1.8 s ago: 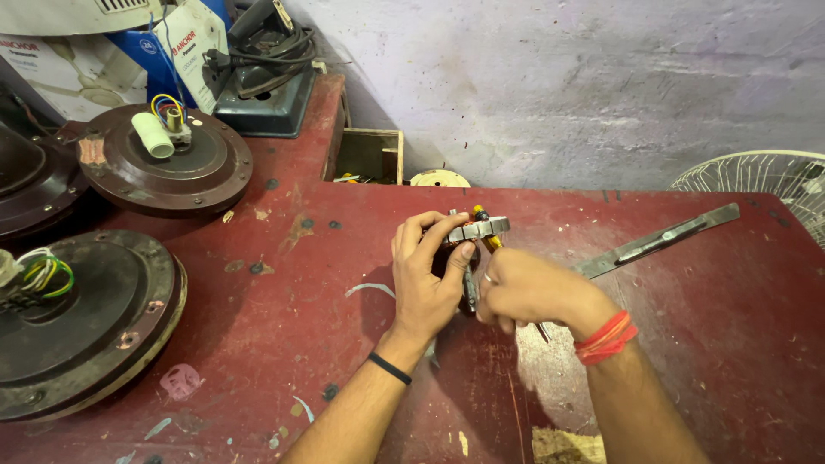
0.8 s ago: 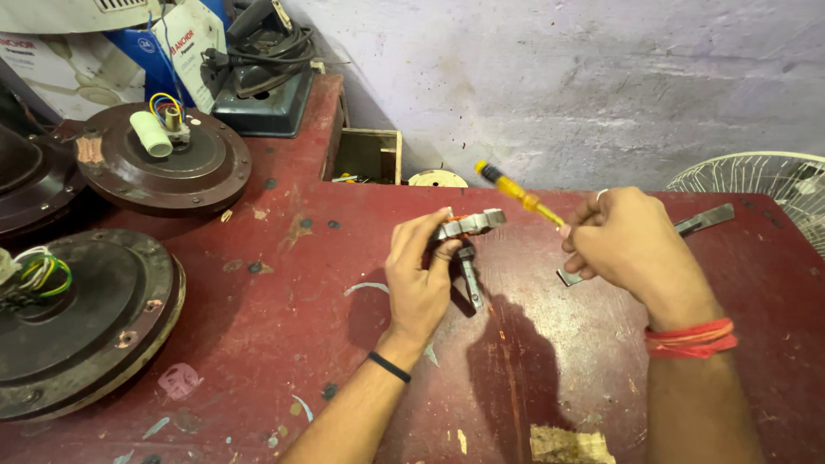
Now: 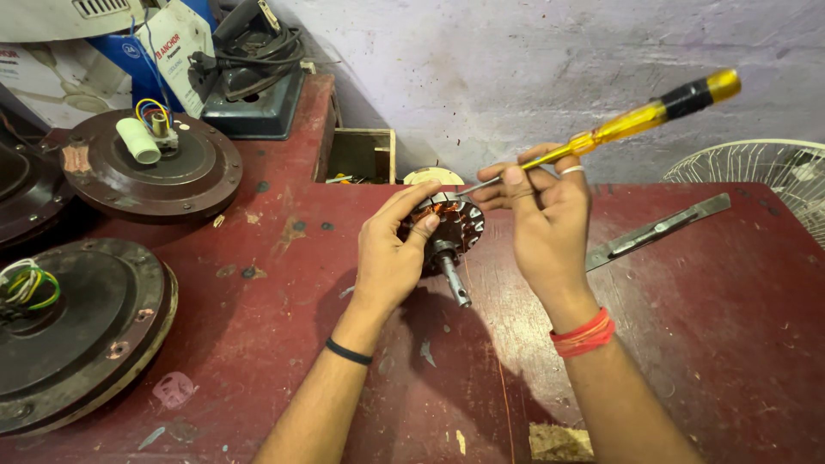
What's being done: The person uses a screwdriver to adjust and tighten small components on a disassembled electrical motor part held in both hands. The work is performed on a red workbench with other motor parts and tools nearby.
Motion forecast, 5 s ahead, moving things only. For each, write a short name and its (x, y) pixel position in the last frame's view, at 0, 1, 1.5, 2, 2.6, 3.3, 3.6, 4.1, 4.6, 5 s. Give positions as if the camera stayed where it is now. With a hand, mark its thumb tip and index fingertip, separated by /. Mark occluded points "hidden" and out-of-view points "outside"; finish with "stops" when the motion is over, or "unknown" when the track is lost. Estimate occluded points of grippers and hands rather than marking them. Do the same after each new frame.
fan motor stator with copper windings and steel shaft: (446, 232) (437, 232) (438, 232) (438, 231) (435, 240) (436, 240) (429, 234) (434, 238) stops
yellow-handled screwdriver: (593, 139) (557, 205) (563, 157) (558, 204) (540, 196) (498, 268) stops
left hand: (436, 216)/(434, 180) (429, 209)/(424, 187) (434, 210)/(425, 188) (434, 207)/(424, 188) (436, 221)/(425, 198) (428, 224)/(430, 200) (411, 221)/(420, 193) (415, 240)/(439, 238) (447, 235)/(439, 233) (442, 230)/(430, 224)
right hand: (513, 166)/(524, 158) (475, 202)/(484, 196) (477, 179)/(493, 181) (492, 194)/(505, 194) (525, 229)/(525, 236) (498, 237)/(509, 253) (441, 244)/(444, 241) (462, 254)/(459, 247) (451, 208)/(453, 199) (451, 202)/(456, 201)

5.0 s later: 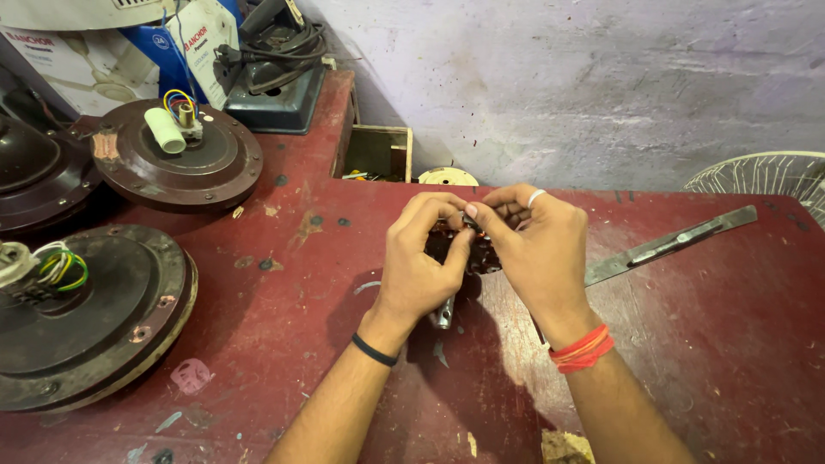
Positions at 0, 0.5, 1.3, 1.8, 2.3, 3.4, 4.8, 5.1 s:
left hand: (466, 232)/(455, 225) (451, 222)/(460, 200) (464, 231)/(456, 206) (465, 228)/(461, 194) (460, 227)/(464, 198) (480, 236)/(475, 208) (469, 233)/(483, 212) (466, 232)/(474, 196)
right hand: (477, 204)/(482, 203) (489, 242)/(493, 246) (487, 259)/(487, 260) (490, 302)/(496, 308) (475, 255)/(479, 246) (499, 228)/(490, 235) (494, 196)/(502, 198) (487, 228)/(491, 216)

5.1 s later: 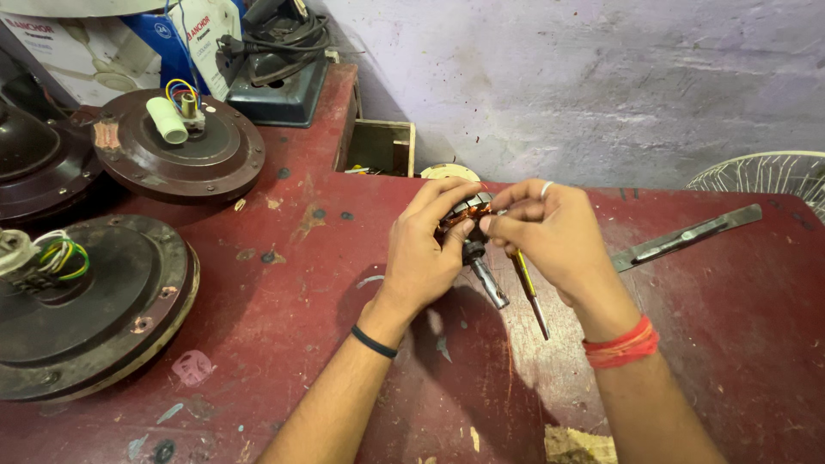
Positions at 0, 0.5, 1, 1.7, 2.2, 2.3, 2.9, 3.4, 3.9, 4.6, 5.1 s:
left hand: (469, 222)/(477, 185) (468, 219)/(468, 188) (462, 215)/(460, 195) (459, 207)/(463, 199) (464, 211)/(456, 205) (473, 212)/(459, 205) (468, 219)/(462, 189) (468, 219)/(466, 184) (466, 219)/(462, 185) (466, 217)/(460, 186) (459, 206)/(463, 182)
right hand: (490, 218)/(494, 206) (500, 203)/(502, 202) (489, 209)/(489, 207) (490, 219)/(493, 210) (495, 221)/(491, 216) (494, 218)/(490, 212) (497, 233)/(496, 228) (480, 278)/(476, 276) (408, 397)/(399, 403) (469, 230)/(476, 228) (478, 231)/(479, 228)

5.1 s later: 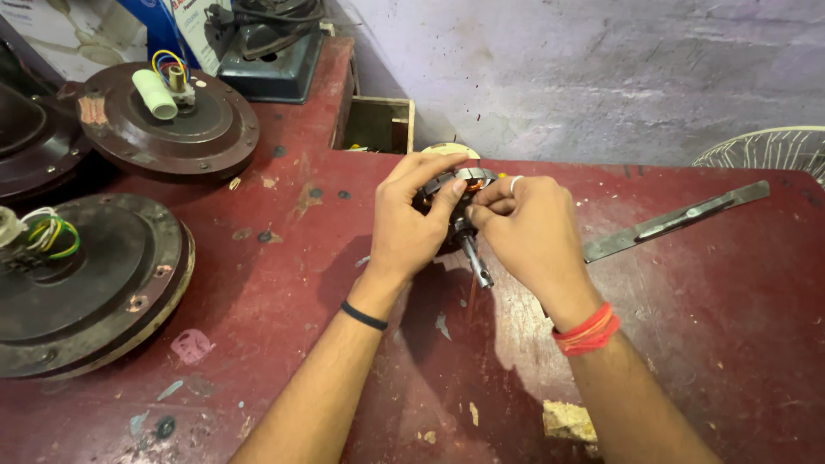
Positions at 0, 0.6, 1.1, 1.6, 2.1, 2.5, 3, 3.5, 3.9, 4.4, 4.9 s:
left hand: (460, 183)/(464, 158) (462, 185)/(466, 164) (458, 184)/(465, 163) (442, 206)/(482, 190) (460, 185)/(471, 178) (469, 190)/(484, 185) (463, 186)/(481, 171) (461, 186)/(479, 169) (457, 185)/(477, 168) (464, 183)/(473, 160) (479, 196)/(466, 168)
right hand: (479, 210)/(480, 206) (390, 405)/(375, 412) (432, 250)/(457, 264) (468, 240)/(472, 232) (507, 173)/(515, 168) (498, 168)/(530, 165) (487, 217)/(491, 212) (490, 219)/(490, 225) (501, 216)/(487, 215) (508, 179)/(501, 184) (532, 162)/(529, 172)

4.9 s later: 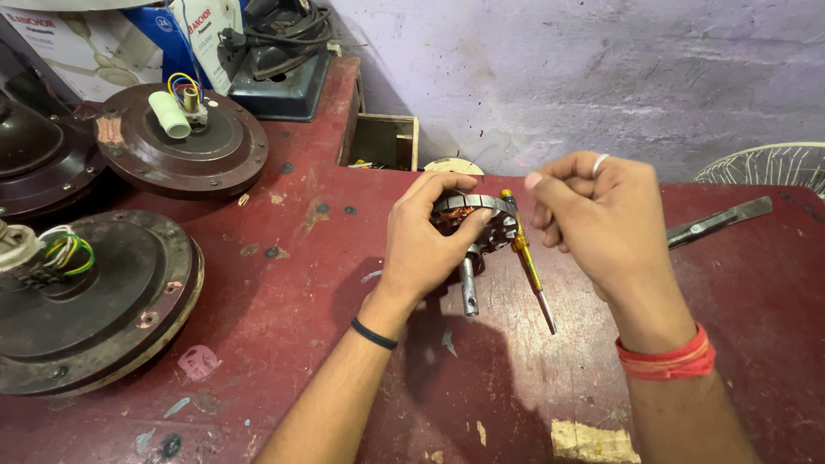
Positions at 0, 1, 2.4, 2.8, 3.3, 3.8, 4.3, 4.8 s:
left hand: (482, 211)/(469, 184) (478, 208)/(479, 185) (459, 207)/(461, 187) stops
right hand: (534, 178)/(531, 188) (528, 192)/(523, 192) (490, 222)/(491, 230) (487, 241)/(486, 247) (492, 211)/(493, 217) (490, 212)/(494, 210) (488, 215)/(493, 208) (493, 246)/(493, 242)

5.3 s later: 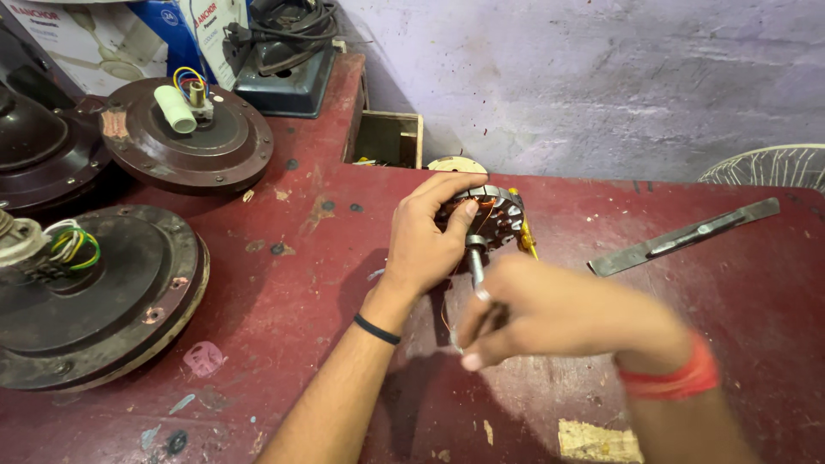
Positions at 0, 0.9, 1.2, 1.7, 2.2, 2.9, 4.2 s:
fan motor stator with copper windings and steel shaft: (478, 224) (474, 232) (474, 235) (461, 265) (486, 293) (479, 249) (392, 192)
left hand: (473, 205)/(480, 179) (477, 215)/(477, 193) (468, 206)/(475, 191) (437, 234)/(449, 232) (455, 258)/(461, 244) (441, 255)/(438, 194) (350, 201)/(348, 193)
right hand: (484, 349)/(467, 339) (490, 221)/(493, 193) (481, 221)/(486, 195) (460, 271)/(470, 237) (498, 305)/(510, 267) (488, 284)/(518, 270) (455, 274)/(469, 281)

